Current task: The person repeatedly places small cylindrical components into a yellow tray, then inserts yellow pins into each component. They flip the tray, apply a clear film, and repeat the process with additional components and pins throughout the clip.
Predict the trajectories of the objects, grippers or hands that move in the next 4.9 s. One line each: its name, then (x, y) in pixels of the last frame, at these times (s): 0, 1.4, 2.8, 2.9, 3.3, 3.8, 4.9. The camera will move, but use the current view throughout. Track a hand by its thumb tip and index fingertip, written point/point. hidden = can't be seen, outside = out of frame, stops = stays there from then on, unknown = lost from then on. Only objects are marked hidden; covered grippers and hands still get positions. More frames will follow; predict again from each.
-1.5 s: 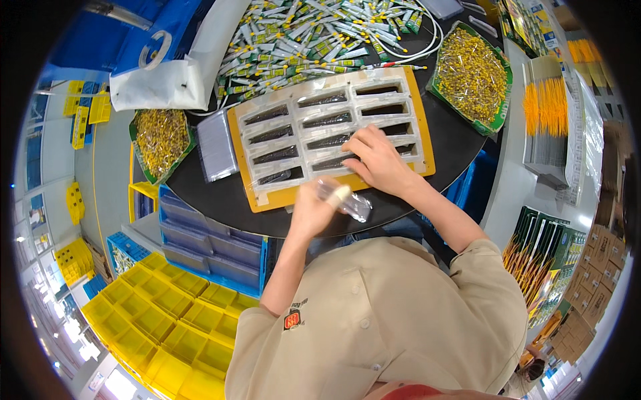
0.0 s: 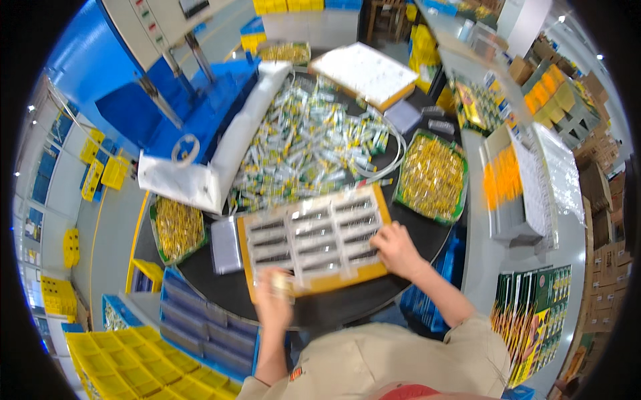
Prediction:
glue tube with yellow cap: hidden hidden hidden hidden (280, 221) (276, 255) (276, 255)
left hand: (278, 283)/(280, 277) (296, 279)/(281, 252) (274, 239)/(274, 235) (266, 225)/(267, 220) (254, 193)/(256, 188) (284, 275)/(281, 268) (294, 231)/(285, 210)
right hand: (381, 250)/(374, 244) (376, 201)/(370, 197) (285, 224)/(280, 221) (276, 206)/(273, 203) (280, 226)/(279, 222) (309, 230)/(304, 211) (368, 209)/(362, 205)

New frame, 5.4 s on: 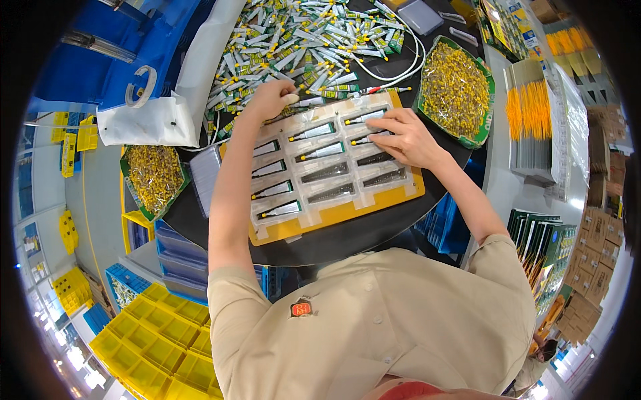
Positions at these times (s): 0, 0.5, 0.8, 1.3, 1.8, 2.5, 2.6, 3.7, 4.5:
glue tube with yellow cap: (306, 102) (331, 171) stops
glue tube with yellow cap: hidden (355, 93) (375, 159) stops
bunch of yellow-headed pins: hidden hidden hidden hidden hidden hidden hidden (462, 88) (417, 100)
left hand: (293, 96)/(291, 89) (324, 181)/(334, 167) (327, 172)/(334, 147) (307, 73)/(302, 67) (323, 191)/(331, 181) (332, 183)/(344, 170) (333, 178)/(346, 165) (459, 96)/(468, 79) (415, 111)/(418, 104)
right hand: (382, 141)/(374, 134) (366, 106)/(366, 96) (392, 160)/(381, 154) (344, 51)/(341, 45) (398, 179)/(390, 174) (442, 103)/(451, 93) (442, 103)/(450, 94) (470, 96)/(469, 91) (421, 93)/(418, 89)

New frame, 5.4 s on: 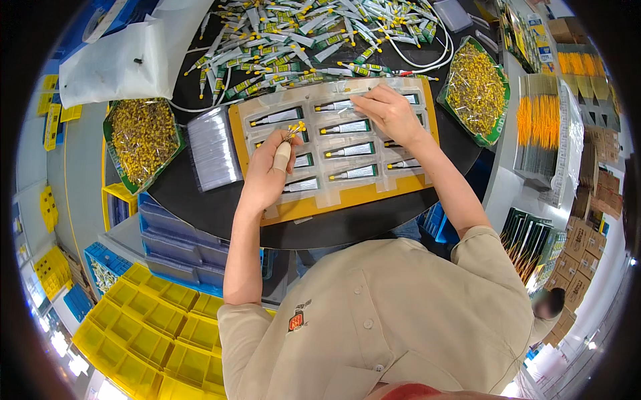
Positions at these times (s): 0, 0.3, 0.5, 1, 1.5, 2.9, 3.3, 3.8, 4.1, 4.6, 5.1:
bunch of yellow-headed pins: (296, 129) (312, 121) (317, 112) (344, 120) (363, 117) hidden hidden hidden hidden hidden hidden
left hand: (288, 146)/(297, 145) (304, 136)/(314, 140) (312, 129)/(317, 131) (327, 133)/(332, 123) (347, 129)/(352, 119) (168, 141)/(165, 133) (111, 151)/(107, 151) (307, 190)/(308, 183) (287, 192)/(293, 180) (321, 155)/(334, 129) (356, 196)/(359, 163)
right hand: (358, 111)/(355, 103) (361, 120)/(361, 114) (351, 105)/(355, 102) (359, 130)/(359, 119) (400, 116)/(400, 109) (295, 110)/(294, 106) (304, 150)/(304, 145) (365, 147)/(366, 141) (374, 165)/(375, 158) (358, 112)/(364, 107) (409, 117)/(414, 115)

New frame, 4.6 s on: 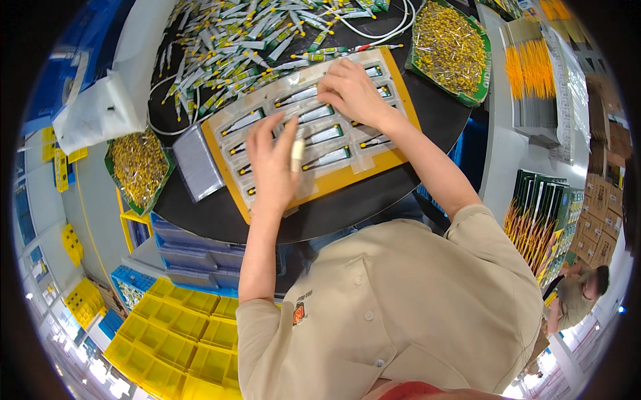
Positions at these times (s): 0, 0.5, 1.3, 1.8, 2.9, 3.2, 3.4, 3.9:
white printed backing card: hidden hidden hidden hidden (566, 86) (562, 74) (575, 85) (330, 143)
left hand: (293, 148)/(297, 121) (339, 182)/(335, 148) (312, 95)/(313, 71) (353, 94)/(371, 77) (207, 173)/(195, 155) (209, 194)/(200, 180) (205, 207)/(196, 194) (203, 147)/(187, 125)
right hand: (324, 99)/(328, 92) (379, 92)/(384, 88) (371, 62)/(365, 66) (391, 134)/(392, 131) (554, 84)/(563, 88) (553, 87)/(556, 84) (563, 93)/(566, 86) (407, 184)/(394, 184)

